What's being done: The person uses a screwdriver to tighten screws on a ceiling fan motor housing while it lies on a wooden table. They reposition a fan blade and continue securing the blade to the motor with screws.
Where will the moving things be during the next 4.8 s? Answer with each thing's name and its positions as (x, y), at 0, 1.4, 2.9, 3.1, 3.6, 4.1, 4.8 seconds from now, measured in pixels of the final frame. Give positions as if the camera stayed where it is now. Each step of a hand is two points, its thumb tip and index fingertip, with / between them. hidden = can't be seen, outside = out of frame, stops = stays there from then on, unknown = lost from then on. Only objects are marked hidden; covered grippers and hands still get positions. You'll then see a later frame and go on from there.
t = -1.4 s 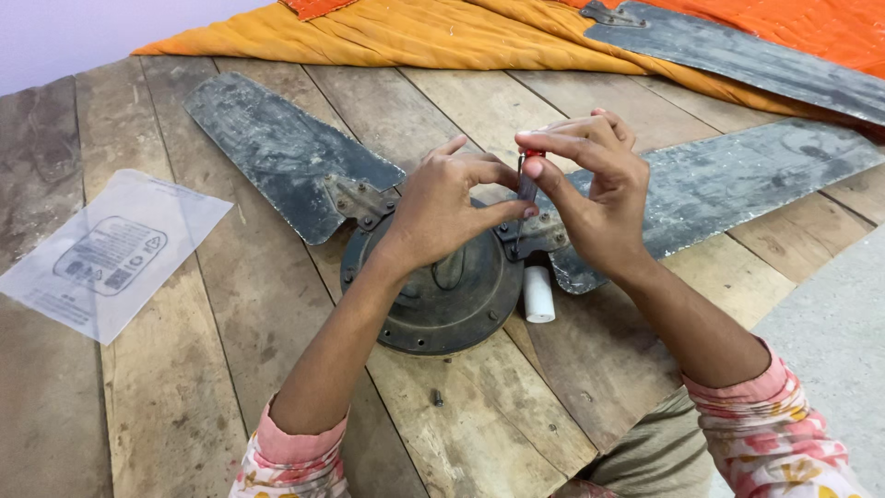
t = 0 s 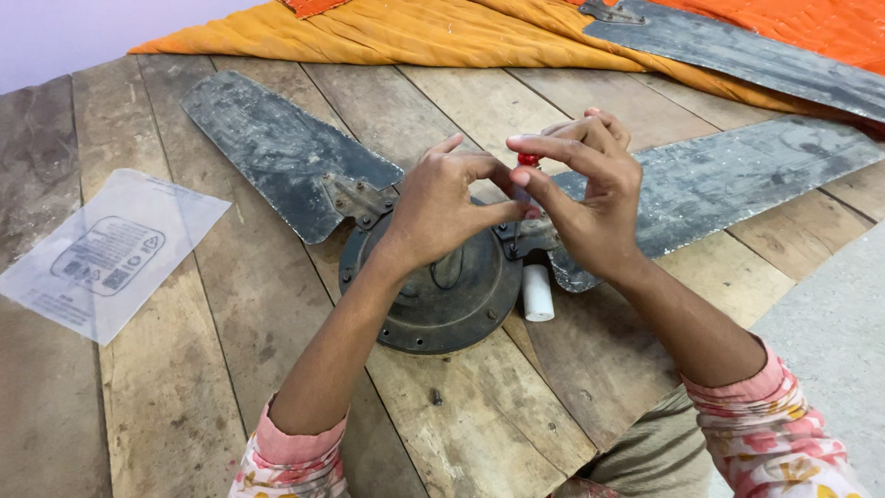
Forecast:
right hand: (513, 176)/(517, 146) (513, 176)/(520, 143) (517, 165)/(524, 141) (527, 159)/(524, 131) (523, 165)/(526, 132) (513, 186)/(526, 160) (517, 171)/(526, 141)

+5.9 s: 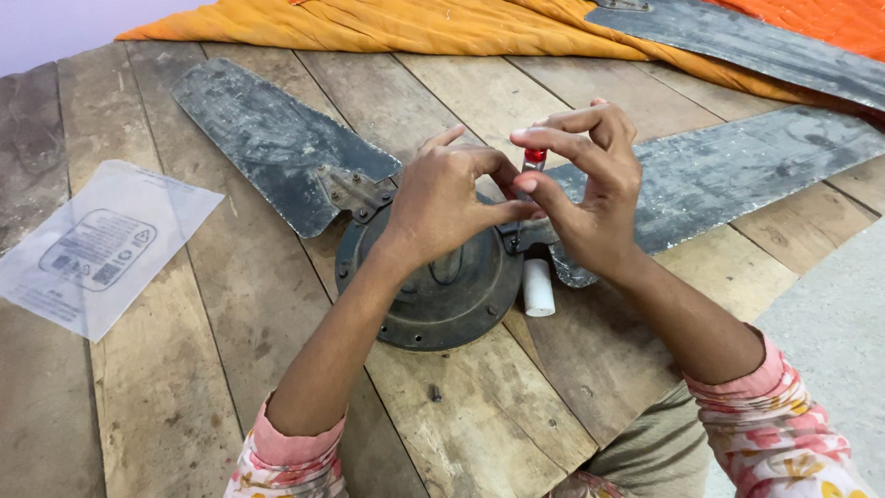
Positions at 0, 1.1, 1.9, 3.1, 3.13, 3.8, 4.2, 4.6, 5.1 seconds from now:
red-capped tester screwdriver: (528, 187) (532, 180) (527, 178) (505, 151) (503, 148) (501, 149) (505, 146) (516, 144) (507, 152)
small dark screw: (516, 246) (516, 246) (512, 247) (497, 287) (495, 300) (464, 408) (483, 384) stops
left hand: (538, 215)/(509, 188) (537, 216)/(520, 194) (531, 210)/(508, 193) (512, 184)/(512, 175) (510, 179)/(511, 171) (506, 181)/(504, 172) (517, 171)/(501, 162) stops
right hand: (518, 180)/(525, 141) (542, 155)/(529, 122) (532, 155)/(529, 113) (511, 285)/(504, 276) (510, 299)/(503, 290) (479, 410)/(467, 397) (514, 176)/(527, 114) (515, 138)/(531, 75) (508, 150)/(518, 87)

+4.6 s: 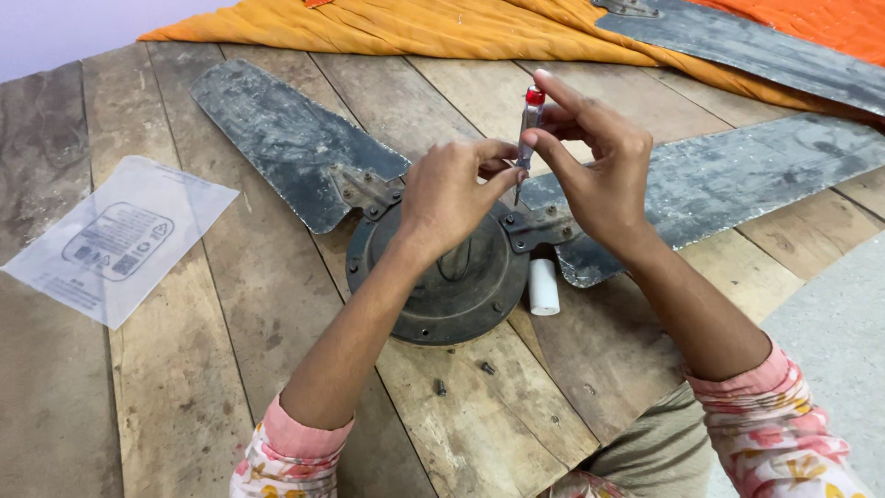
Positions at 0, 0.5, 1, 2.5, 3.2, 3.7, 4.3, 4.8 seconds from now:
red-capped tester screwdriver: (527, 141) (518, 149) (517, 152) (520, 164) stops
left hand: (523, 173)/(519, 160) (525, 168)/(515, 163) (526, 169)/(512, 165) (533, 188)/(517, 164) (527, 169)/(523, 159) (529, 175)/(519, 168) (529, 185)/(515, 168) (527, 183)/(513, 171)
right hand: (526, 135)/(543, 74) (519, 146)/(530, 85) (524, 147)/(530, 89) (523, 131)/(524, 110) (523, 128)/(530, 101) (518, 127)/(522, 100) (511, 140)/(515, 107) (523, 140)/(517, 121)

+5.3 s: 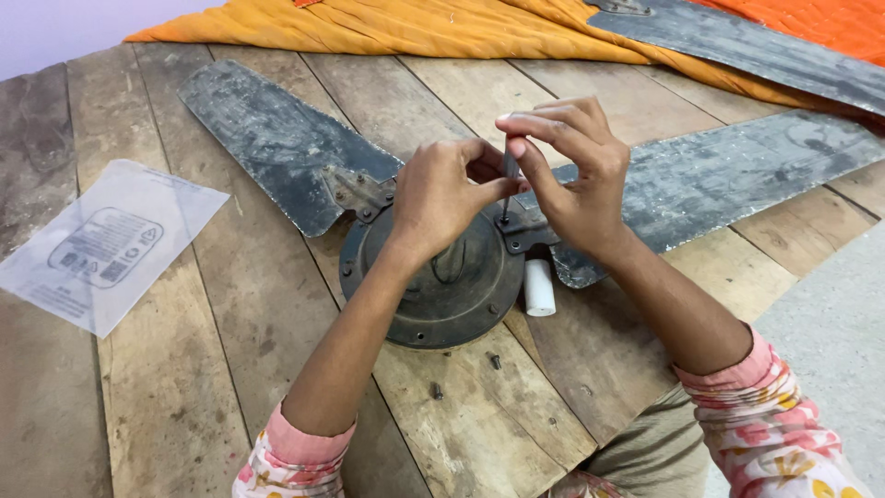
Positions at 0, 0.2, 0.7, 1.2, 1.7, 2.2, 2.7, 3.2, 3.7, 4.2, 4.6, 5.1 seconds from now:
right hand: (509, 144)/(509, 121) (507, 149)/(515, 127) (508, 152)/(519, 125) (513, 143)/(517, 123) (515, 147)/(516, 127) (527, 132)/(526, 101) (524, 136)/(518, 113) (522, 138)/(518, 119) (511, 147)/(512, 117) (511, 145)/(519, 121) (520, 133)/(522, 110) (523, 130)/(524, 109)

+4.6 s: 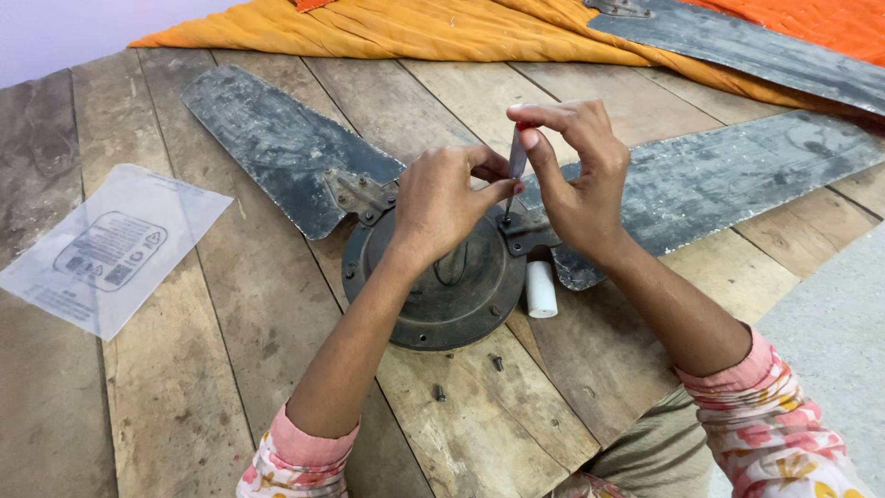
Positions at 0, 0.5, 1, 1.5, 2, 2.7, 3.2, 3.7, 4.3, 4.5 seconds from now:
right hand: (519, 135)/(521, 112) (522, 132)/(523, 111) (521, 134)/(526, 112) (520, 141)/(525, 122) (520, 141)/(524, 127) (524, 135)/(520, 111) (519, 139)/(517, 115) (516, 143)/(519, 110) (523, 138)/(528, 94) (533, 134)/(528, 95)

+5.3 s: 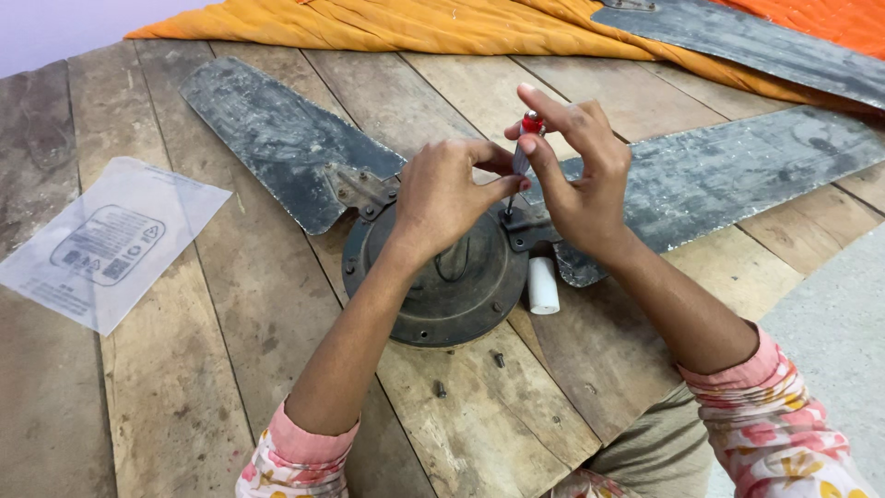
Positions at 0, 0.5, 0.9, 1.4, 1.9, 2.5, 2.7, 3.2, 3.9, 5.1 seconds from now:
red-capped tester screwdriver: (521, 159) (521, 163) (522, 162) (505, 136) (515, 136) (513, 205) (463, 348) (471, 416) (494, 427) (494, 427)
small dark screw: (507, 212) (507, 213) (505, 212) (505, 213) (507, 215) (508, 254) (512, 336) hidden hidden hidden
worn gray fan blade: (719, 173) (719, 173) (719, 173) (719, 173) (719, 173) (719, 173) (719, 173) (719, 173) (719, 173) (734, 185)
left hand: (525, 187)/(513, 174) (531, 192)/(511, 172) (528, 187)/(513, 171) (507, 166)/(502, 157) (514, 171)/(506, 161) (498, 245)/(508, 224) (445, 370)/(445, 347) (428, 423)/(433, 413) (489, 400)/(507, 376) (550, 297)/(578, 232)
right hand: (522, 134)/(524, 88) (519, 139)/(527, 96) (520, 140)/(529, 84) (528, 128)/(516, 114) (513, 223)/(506, 204) (525, 261)/(510, 246) (520, 340)/(502, 329) (497, 400)/(481, 395) (581, 336)/(567, 303) (686, 234)/(669, 178)

